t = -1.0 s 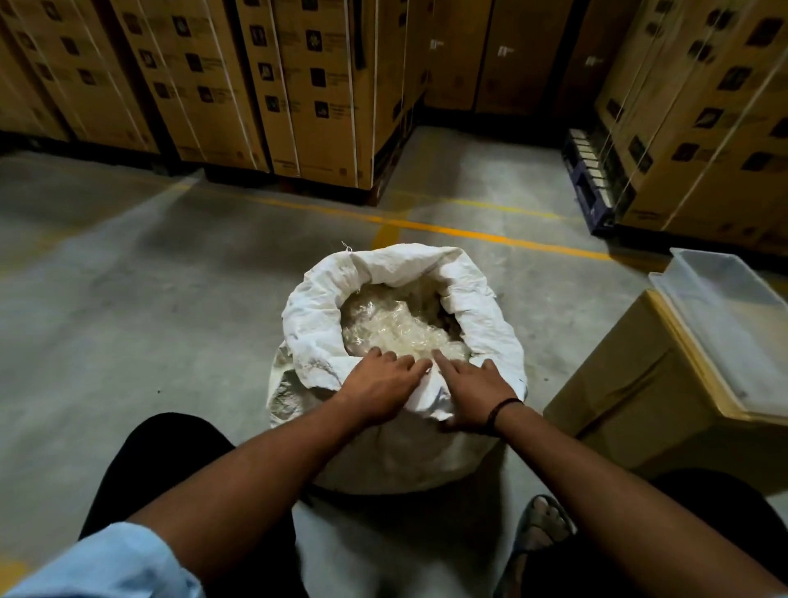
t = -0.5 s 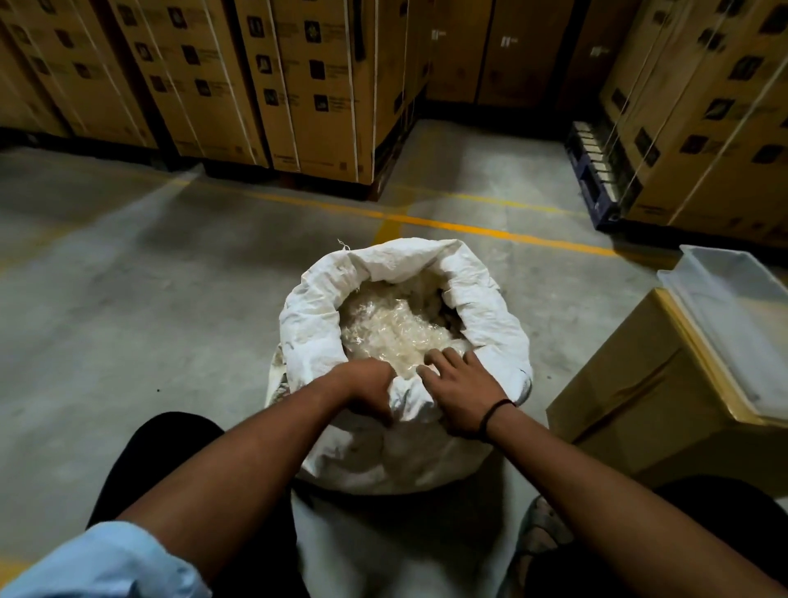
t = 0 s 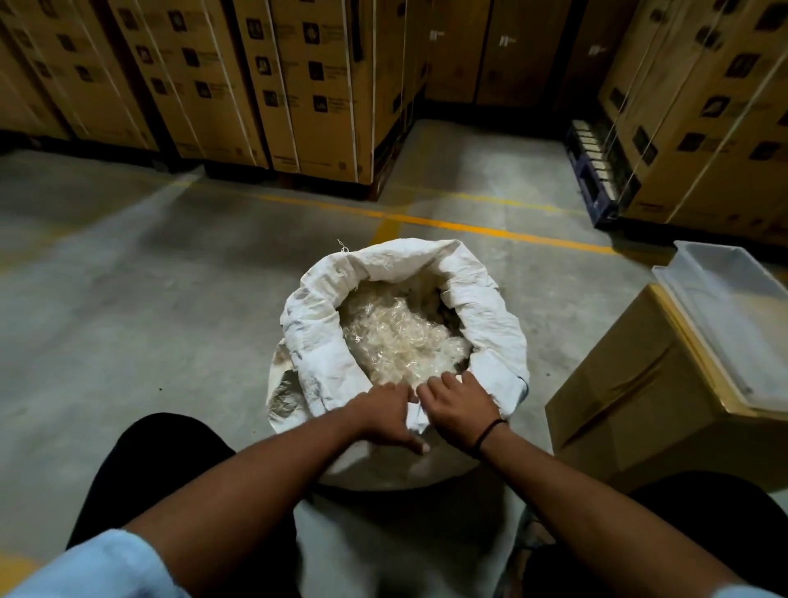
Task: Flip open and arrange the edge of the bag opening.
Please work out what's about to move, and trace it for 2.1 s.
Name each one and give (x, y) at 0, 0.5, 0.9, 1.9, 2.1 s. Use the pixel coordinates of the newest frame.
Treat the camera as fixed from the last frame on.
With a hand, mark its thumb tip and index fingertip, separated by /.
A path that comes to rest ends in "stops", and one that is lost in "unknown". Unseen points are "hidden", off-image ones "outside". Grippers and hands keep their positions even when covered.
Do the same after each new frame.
left hand: (420, 450)/(406, 397) (399, 405)/(402, 400) (378, 449)/(400, 384) (348, 346)/(297, 339) (318, 351)/(304, 334)
right hand: (438, 408)/(436, 401) (427, 449)/(419, 393) (446, 416)/(444, 400) (466, 362)/(527, 367) (483, 357)/(505, 369)

